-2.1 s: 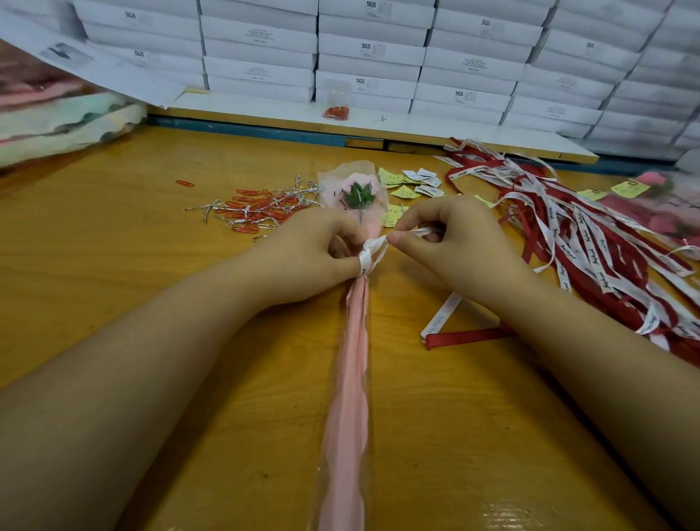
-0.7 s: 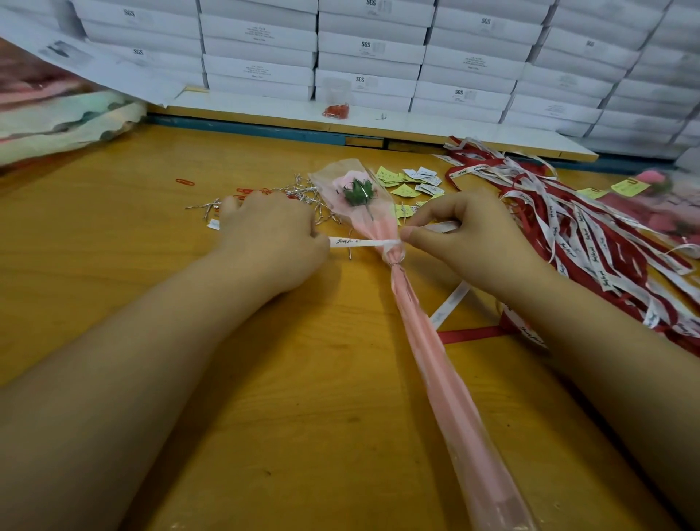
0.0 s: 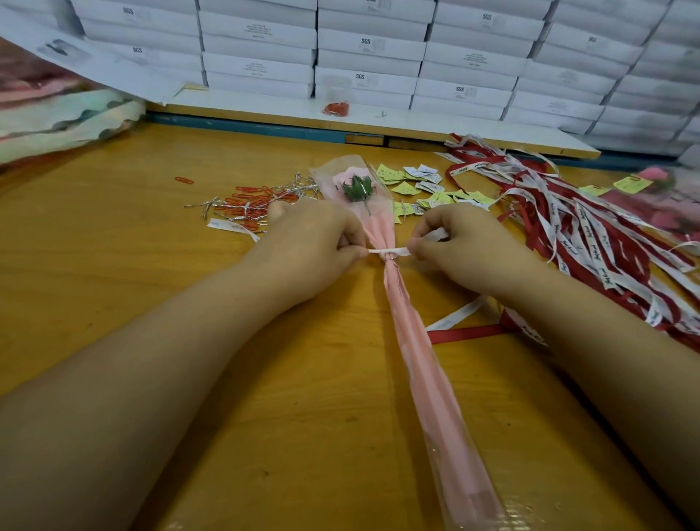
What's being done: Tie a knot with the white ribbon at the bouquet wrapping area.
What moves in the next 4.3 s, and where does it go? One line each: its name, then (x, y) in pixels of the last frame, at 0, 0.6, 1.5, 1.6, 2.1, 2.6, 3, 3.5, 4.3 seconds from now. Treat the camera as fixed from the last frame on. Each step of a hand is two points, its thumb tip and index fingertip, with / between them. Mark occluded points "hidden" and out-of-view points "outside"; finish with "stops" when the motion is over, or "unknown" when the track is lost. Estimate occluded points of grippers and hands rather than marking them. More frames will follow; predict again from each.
pink wrapped rose bouquet: (396, 291) (397, 293) (400, 299) (392, 298) (371, 296) (364, 302) (357, 305) (376, 302) (367, 303)
white printed ribbon: (389, 253) (390, 260) (397, 268) (386, 267) (377, 258) (384, 261) (388, 241) (394, 248) (375, 253)
left hand: (370, 238)/(370, 247) (361, 244)/(348, 258) (393, 255)/(372, 264) (372, 272)/(341, 282) (376, 175)/(389, 200) (372, 231)/(398, 227) (383, 246)/(403, 250) (383, 232)/(419, 241) (377, 229)/(376, 232)
right hand: (404, 236)/(406, 250) (418, 246)/(418, 260) (406, 266)/(423, 278) (410, 271)/(429, 288) (435, 234)/(429, 245) (415, 245)/(412, 254) (391, 211)/(386, 222) (399, 233)/(384, 227) (385, 249)/(384, 265)

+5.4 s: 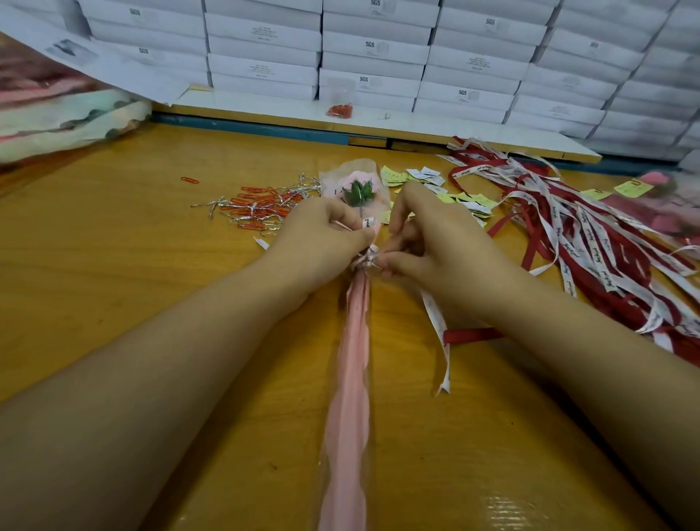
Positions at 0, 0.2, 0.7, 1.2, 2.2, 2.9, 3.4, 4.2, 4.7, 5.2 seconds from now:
pink wrapped rose bouquet: (358, 301) (358, 301) (365, 301) (366, 301) (376, 295) (372, 291) (382, 288) (395, 302) stops
white printed ribbon: (369, 257) (368, 259) (370, 257) (371, 264) (375, 258) (370, 255) (375, 249) (391, 270) (392, 265) (381, 270)
left hand: (373, 229)/(369, 236) (377, 230)/(372, 236) (373, 244)/(375, 248) (364, 267)/(385, 249) (350, 247)/(369, 240) (296, 237)/(325, 239) (332, 205)/(335, 232) (381, 291)/(353, 303) (367, 203)/(327, 255) (374, 234)/(363, 250)
right hand: (375, 258)/(387, 234) (373, 270)/(369, 199) (371, 260)/(367, 230) (371, 263)/(373, 234) (387, 236)/(396, 249) (409, 246)/(419, 265) (411, 228)/(414, 245) (407, 248)/(410, 240) (407, 215)/(413, 221) (365, 260)/(391, 273)

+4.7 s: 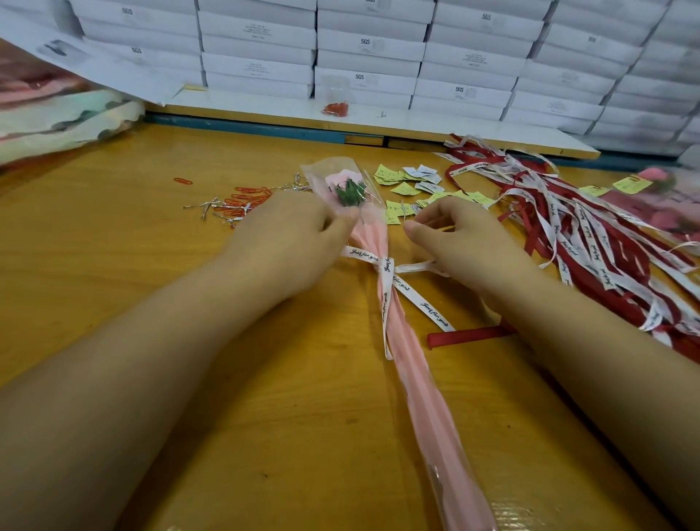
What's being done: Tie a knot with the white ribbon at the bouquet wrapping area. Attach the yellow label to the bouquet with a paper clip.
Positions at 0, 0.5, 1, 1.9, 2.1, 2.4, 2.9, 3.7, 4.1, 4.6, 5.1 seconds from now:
pink wrapped rose bouquet: (392, 301) (387, 301) (396, 277) (442, 305) (474, 311) (457, 322) (429, 354) (443, 357) (456, 363) (456, 365) (464, 376)
white printed ribbon: (385, 266) (374, 272) (385, 252) (439, 292) (478, 311) (467, 329) (448, 375) (464, 389) (481, 397) (486, 405) (500, 425)
yellow paper label: hidden hidden hidden hidden hidden hidden hidden (395, 152) (340, 177) (341, 185) (342, 202)
left hand: (359, 204)/(320, 257) (367, 235)/(357, 251) (372, 199)/(374, 223) (408, 237)/(406, 248) (331, 181)/(340, 198) (284, 201)/(287, 202) (290, 208)/(294, 202) (310, 205)/(315, 196) (330, 203)/(321, 177) (319, 167)/(334, 171) (332, 192)/(335, 177)
right hand: (400, 216)/(407, 221) (357, 262)/(385, 275) (371, 244)/(392, 262) (398, 241)/(386, 231) (422, 269)/(399, 251) (413, 294)/(397, 270) (421, 215)/(412, 232) (411, 143)/(405, 140) (353, 157)/(336, 153) (341, 163)/(329, 165) (337, 179)/(343, 186)

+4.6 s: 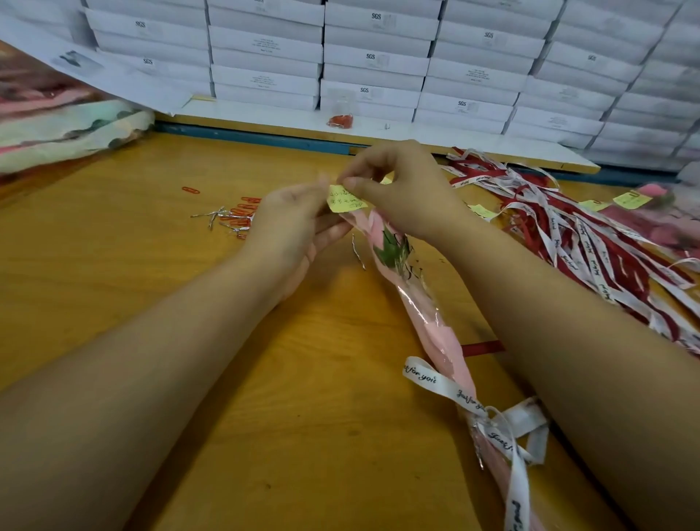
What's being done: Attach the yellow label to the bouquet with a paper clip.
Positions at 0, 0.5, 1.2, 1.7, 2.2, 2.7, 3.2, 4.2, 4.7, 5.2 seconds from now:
pink wrapped rose bouquet: (457, 378) (465, 389) (466, 395) (471, 395) (472, 397) (467, 391) (471, 392) (471, 397) stops
white printed ribbon: (487, 418) (500, 439) (502, 448) (507, 445) (510, 450) (501, 436) (503, 436) (505, 447) stops
yellow paper label: (346, 198) (346, 215) (342, 220) (344, 217) (343, 223) (347, 215) (352, 219) (339, 221) (335, 226) (334, 225)
red paper clip: hidden hidden hidden hidden hidden (290, 254) (299, 236) (321, 195) (322, 202) (327, 205)
left hand: (324, 181)/(339, 185) (336, 205)/(339, 190) (331, 196)/(335, 205) (326, 192)/(338, 212) (327, 190)/(338, 216) (277, 203)/(287, 198) (306, 249)/(292, 254) (312, 181)/(317, 182) (319, 184)/(325, 186) (326, 189)/(337, 194)
right hand: (346, 177)/(334, 179) (342, 193)/(347, 199) (344, 199)/(345, 206) (341, 196)/(336, 192) (340, 199)/(338, 202) (349, 195)/(350, 201) (354, 199)/(353, 203) (335, 198)/(333, 198) (331, 200)/(329, 198) (327, 197)/(330, 190)

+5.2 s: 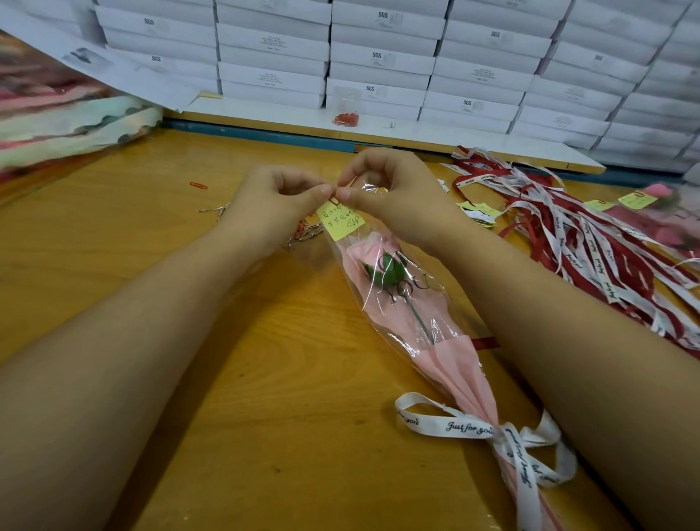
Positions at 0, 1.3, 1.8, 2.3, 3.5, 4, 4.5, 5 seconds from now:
pink wrapped rose bouquet: (472, 392) (469, 394) (469, 394) (467, 394) (423, 365) (398, 355) (410, 308) (400, 280)
white printed ribbon: (504, 436) (514, 446) (515, 446) (511, 446) (457, 411) (422, 391) (416, 325) (402, 278)
yellow paper label: (340, 219) (351, 214) (351, 214) (349, 215) (313, 200) (288, 180) (323, 155) (317, 131)
red paper clip: (334, 199) (353, 203) (355, 204) (357, 208) (318, 194) (295, 173) (331, 150) (324, 125)
left hand: (333, 183)/(344, 188) (341, 203)/(341, 193) (341, 203)/(342, 192) (340, 203)/(339, 192) (293, 195)/(292, 182) (273, 179)/(266, 159) (338, 178)/(337, 206) (379, 228)/(379, 234)
right hand: (334, 191)/(337, 184) (345, 192)/(345, 197) (353, 204)/(345, 201) (355, 202)/(355, 204) (358, 225)/(371, 251) (349, 221)/(348, 247) (360, 212)/(353, 213) (378, 159)/(389, 173)

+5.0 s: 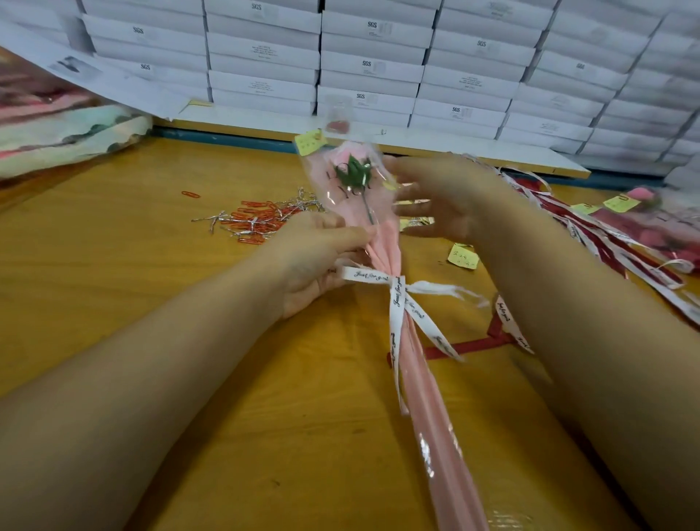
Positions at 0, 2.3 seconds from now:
left hand: (374, 235)/(374, 241) (299, 210)/(309, 200)
right hand: (372, 167)/(383, 180) (481, 221)/(490, 230)

